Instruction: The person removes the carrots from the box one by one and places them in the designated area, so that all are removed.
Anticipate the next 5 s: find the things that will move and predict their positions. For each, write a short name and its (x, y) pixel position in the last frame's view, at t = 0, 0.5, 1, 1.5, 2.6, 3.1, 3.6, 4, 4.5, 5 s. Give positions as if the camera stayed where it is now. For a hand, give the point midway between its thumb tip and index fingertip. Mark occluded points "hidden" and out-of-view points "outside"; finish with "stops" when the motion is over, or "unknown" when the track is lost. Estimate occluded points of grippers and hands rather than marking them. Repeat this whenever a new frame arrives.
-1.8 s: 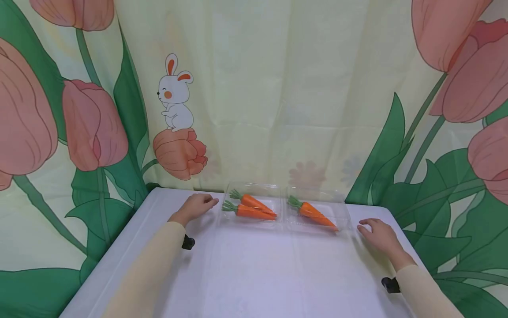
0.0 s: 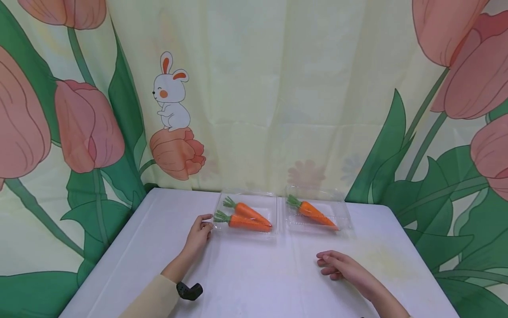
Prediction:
clear plastic clamshell box: (246, 216) (241, 229) (243, 240) (259, 256) (275, 254) stops
orange toy carrot: (244, 223) (237, 237) (240, 250) (255, 265) (271, 266) (270, 268) (269, 266) stops
orange toy carrot: (248, 212) (243, 226) (246, 237) (261, 250) (274, 251) (273, 251) stops
left hand: (213, 222) (204, 235) (204, 249) (218, 259) (237, 268) (237, 271) (238, 273) (237, 276) stops
right hand: (323, 258) (315, 264) (306, 268) (306, 265) (314, 275) (314, 282) (315, 288) (315, 278) stops

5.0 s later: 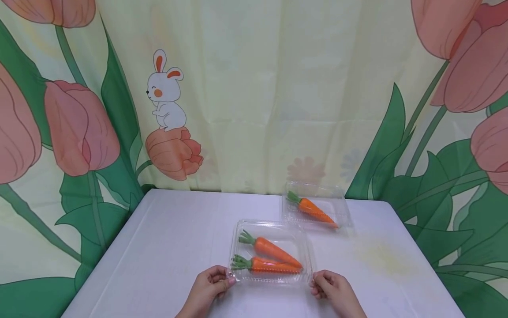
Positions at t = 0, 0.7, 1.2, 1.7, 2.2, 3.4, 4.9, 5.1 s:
clear plastic clamshell box: (271, 254) (270, 255) (266, 258) (264, 260) (265, 262) (264, 263) (263, 249) (263, 250)
orange toy carrot: (267, 266) (266, 265) (265, 269) (261, 282) stops
orange toy carrot: (270, 249) (269, 248) (269, 252) (265, 264) stops
left hand: (236, 279) (234, 277) (224, 262) (227, 244) (232, 243) (229, 233) (231, 239) (231, 239)
right hand: (315, 279) (315, 278) (312, 284) (310, 287) (311, 290) (311, 291) (311, 289) (313, 282)

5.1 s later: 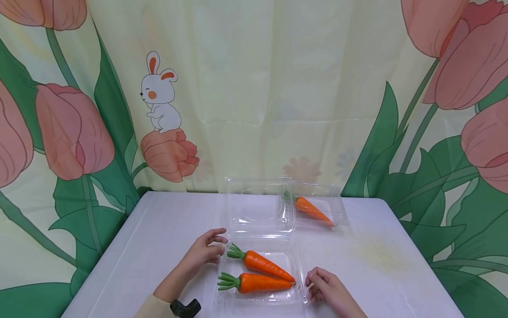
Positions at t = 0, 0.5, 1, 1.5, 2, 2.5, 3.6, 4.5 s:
clear plastic box with one carrot: (312, 206) (312, 206) (312, 206) (312, 206) (313, 206) (325, 207) (332, 208) (332, 208)
right hand: (310, 281) (322, 241) (326, 226) (321, 224) (327, 222) (340, 223) (334, 222) (297, 233)

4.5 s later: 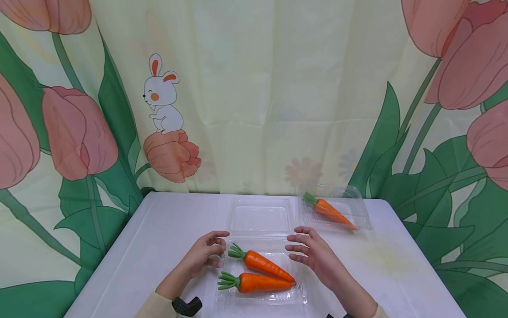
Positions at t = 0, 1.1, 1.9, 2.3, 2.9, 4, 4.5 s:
orange toy carrot: (256, 283) (256, 281) (255, 286) (255, 286) (256, 273) (276, 248) (288, 249)
right hand: (298, 234) (258, 287) (260, 289) (261, 288) (262, 279) (280, 251) (293, 250)

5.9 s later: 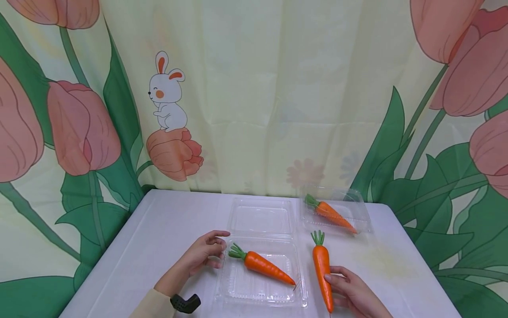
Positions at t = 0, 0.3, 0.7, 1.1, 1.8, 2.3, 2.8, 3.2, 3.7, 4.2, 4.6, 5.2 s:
right hand: (328, 273) (333, 275) (334, 275) (333, 274) (335, 270) (333, 255) (314, 252) (293, 253) (266, 263) (260, 266) stops

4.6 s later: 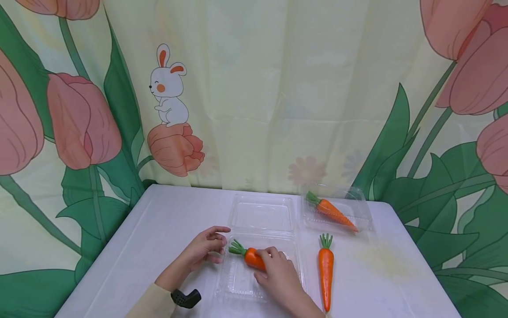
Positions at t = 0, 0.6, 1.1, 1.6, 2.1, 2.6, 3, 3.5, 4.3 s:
orange toy carrot: (260, 261) (260, 261) (260, 261) (260, 261) (260, 260) (259, 257) (259, 254) (262, 251) (275, 247)
right hand: (258, 267) (259, 265) (260, 263) (260, 263) (260, 262) (260, 260) (260, 256) (263, 254) (276, 250)

